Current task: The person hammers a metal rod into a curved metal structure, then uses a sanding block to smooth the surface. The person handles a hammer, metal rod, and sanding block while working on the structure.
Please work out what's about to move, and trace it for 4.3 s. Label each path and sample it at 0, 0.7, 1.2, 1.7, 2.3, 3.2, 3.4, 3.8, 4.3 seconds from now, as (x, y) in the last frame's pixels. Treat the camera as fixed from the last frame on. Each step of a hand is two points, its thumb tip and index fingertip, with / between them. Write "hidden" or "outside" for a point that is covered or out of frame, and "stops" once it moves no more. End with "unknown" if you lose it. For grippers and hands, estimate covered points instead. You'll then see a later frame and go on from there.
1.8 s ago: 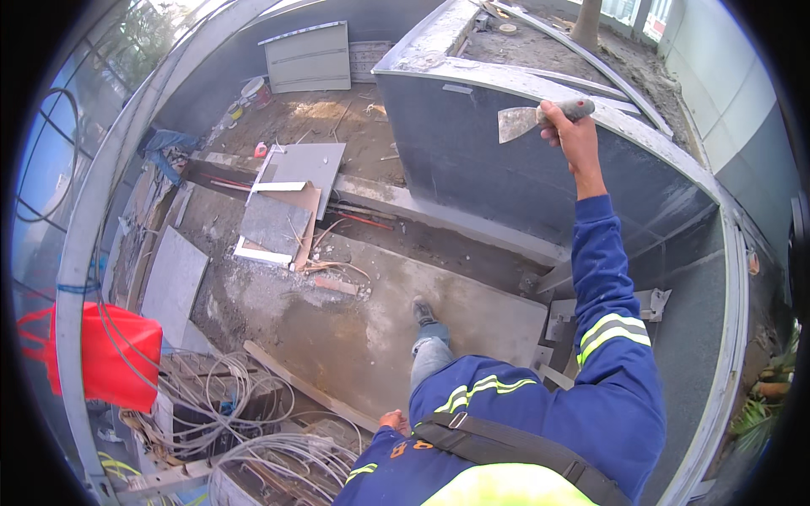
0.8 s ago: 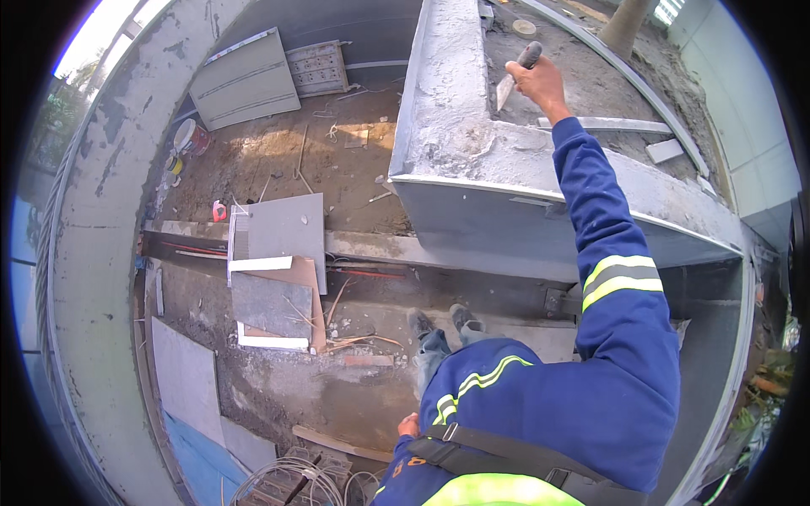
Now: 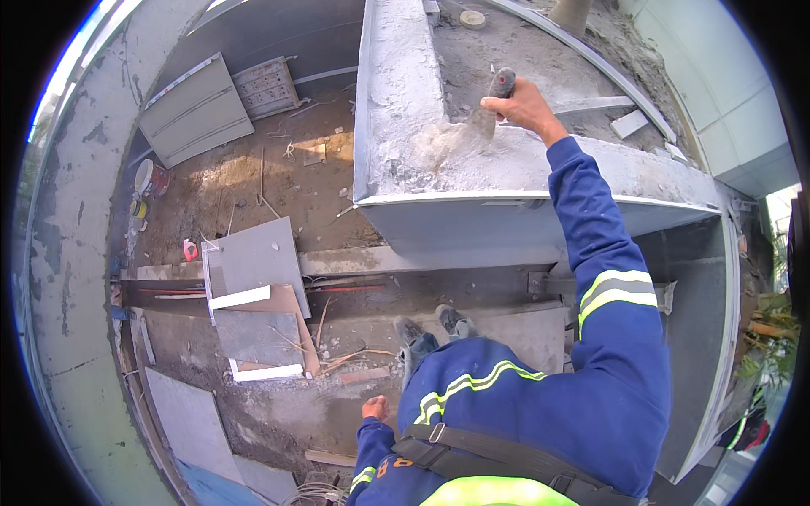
metal putty knife with gray handle: (491, 104) (439, 49) hidden hidden (420, 41) (430, 11) (415, 3) outside outside
left hand: (382, 392)/(381, 392) (380, 401)/(381, 401) (402, 426)/(400, 427) (358, 386)/(361, 389) (279, 261)/(285, 265) (242, 174)/(245, 180) (256, 157)/(258, 162) (273, 102)/(275, 108) (290, 83)/(291, 88)
right hand: (474, 104)/(486, 105) (424, 57)/(433, 64) unknown

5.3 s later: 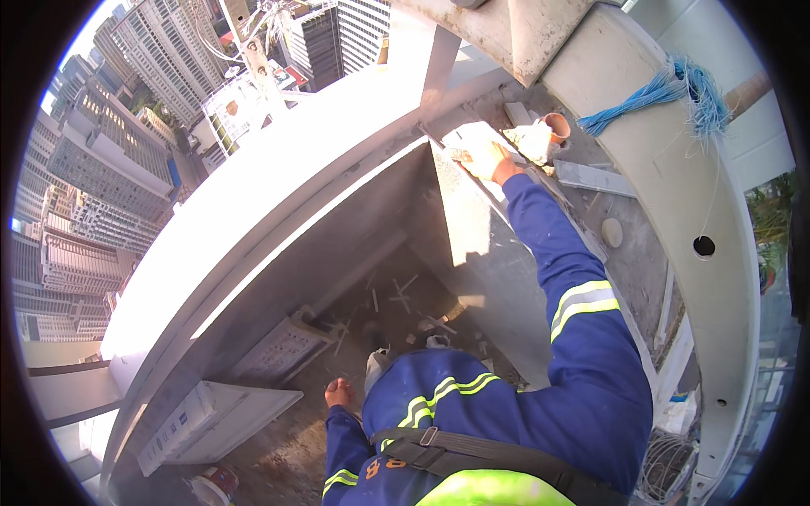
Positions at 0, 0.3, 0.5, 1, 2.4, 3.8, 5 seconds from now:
metal putty knife with gray handle: (461, 154) (459, 149) (450, 144) (442, 148) (449, 147) (445, 145) (445, 138)
left hand: (340, 377)/(343, 378) (334, 362)/(336, 363) (334, 372)/(336, 374) (338, 374)/(340, 376) (354, 313)/(351, 308) (424, 120)/(422, 119) (423, 118)/(422, 117)
right hand: (464, 160)/(467, 154) (471, 152)/(473, 146) (456, 151)/(460, 141) (453, 160)/(460, 154) (443, 159)/(438, 150) (459, 151)/(454, 147) (462, 146)/(464, 142)

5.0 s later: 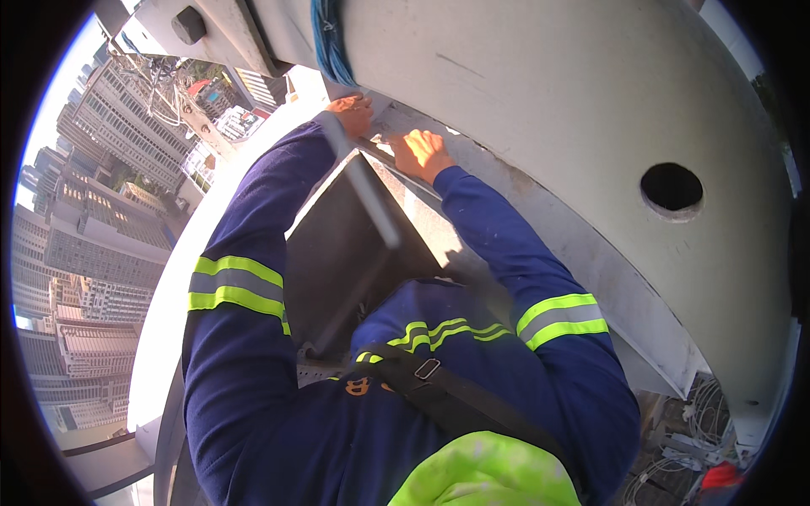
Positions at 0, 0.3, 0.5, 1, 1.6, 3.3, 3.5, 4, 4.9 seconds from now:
metal putty knife with gray handle: (383, 143) (381, 144) (380, 139) (411, 136) hidden hidden hidden (492, 150) (628, 269)
brown broken tile piece: hidden hidden hidden hidden hidden hidden hidden (376, 268) (404, 304)
left hand: (358, 129)/(358, 128) (357, 129)/(356, 128) (358, 124)/(359, 124) (366, 233)/(362, 225) (369, 406)/(366, 406) (354, 382)/(355, 385) (357, 381)/(358, 383) (343, 361)/(349, 362) (336, 373)/(340, 371)
right hand: (402, 145)/(405, 140) (389, 144)/(387, 139) (391, 143)/(390, 137) (429, 146)/(434, 143) (450, 127)/(450, 122) (552, 180)/(564, 171) (555, 186)/(566, 177) (478, 158)/(489, 141) (647, 265)/(641, 251)

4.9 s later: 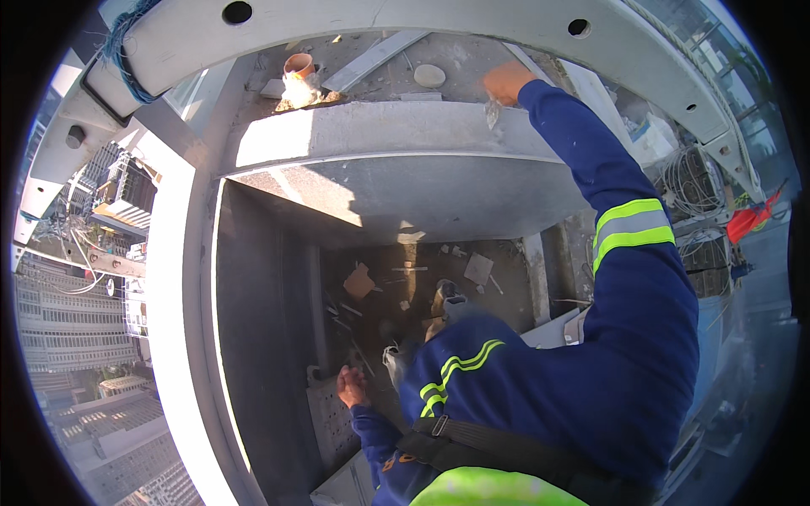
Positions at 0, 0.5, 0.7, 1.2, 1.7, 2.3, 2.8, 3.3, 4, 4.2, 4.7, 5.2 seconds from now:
metal putty knife with gray handle: (492, 109) (290, 143) (415, 122) hidden hidden (502, 100) (465, 120) (536, 108) (519, 125) (579, 119) (560, 138) (538, 159)
left hand: (344, 371)/(347, 368) (436, 381)/(437, 380) (447, 385)/(448, 388) (404, 343)/(403, 343) (432, 355)/(434, 354) (439, 351)/(442, 352) (451, 371)/(452, 372) (470, 379)/(474, 380) (494, 337)/(493, 339) (488, 327)/(486, 327) (503, 243)/(489, 242) (512, 261)/(499, 260)
right hand: (504, 94)/(493, 89) (310, 131)/(295, 132) (440, 113)/(420, 116) (534, 113)/(518, 107) (498, 106)/(480, 99) (523, 96)/(506, 92) (491, 115)/(476, 108) (558, 105)/(544, 99) (544, 120)/(529, 116) (572, 127)/(558, 121) (560, 157)/(545, 149) (545, 169)/(532, 157)

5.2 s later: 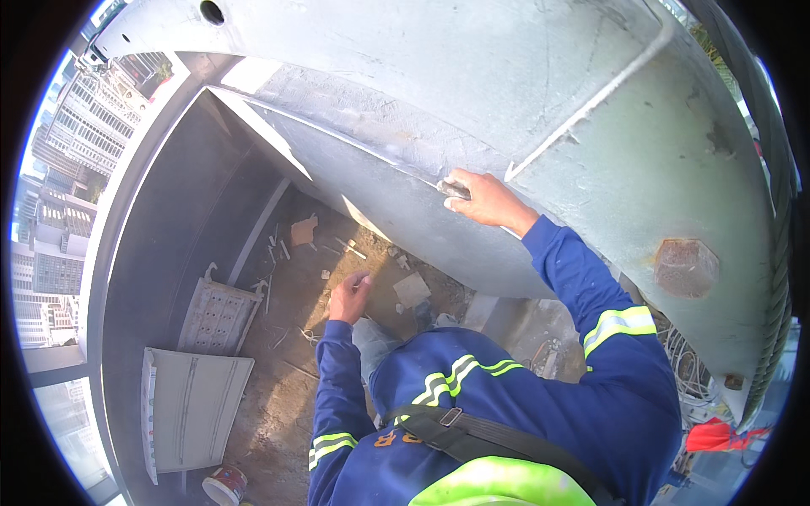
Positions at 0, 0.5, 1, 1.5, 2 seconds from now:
metal putty knife with gray handle: (452, 188) (457, 175) (621, 305) (609, 398) (580, 426)
left hand: (368, 279)/(364, 273) (343, 161)/(344, 132) (525, 291)/(536, 265) (492, 239)/(455, 210) (577, 304)/(582, 271)
right hand: (449, 203)/(449, 184) (453, 190)/(462, 171) (605, 295)/(609, 297) (601, 407)/(608, 402) (572, 435)/(570, 432)

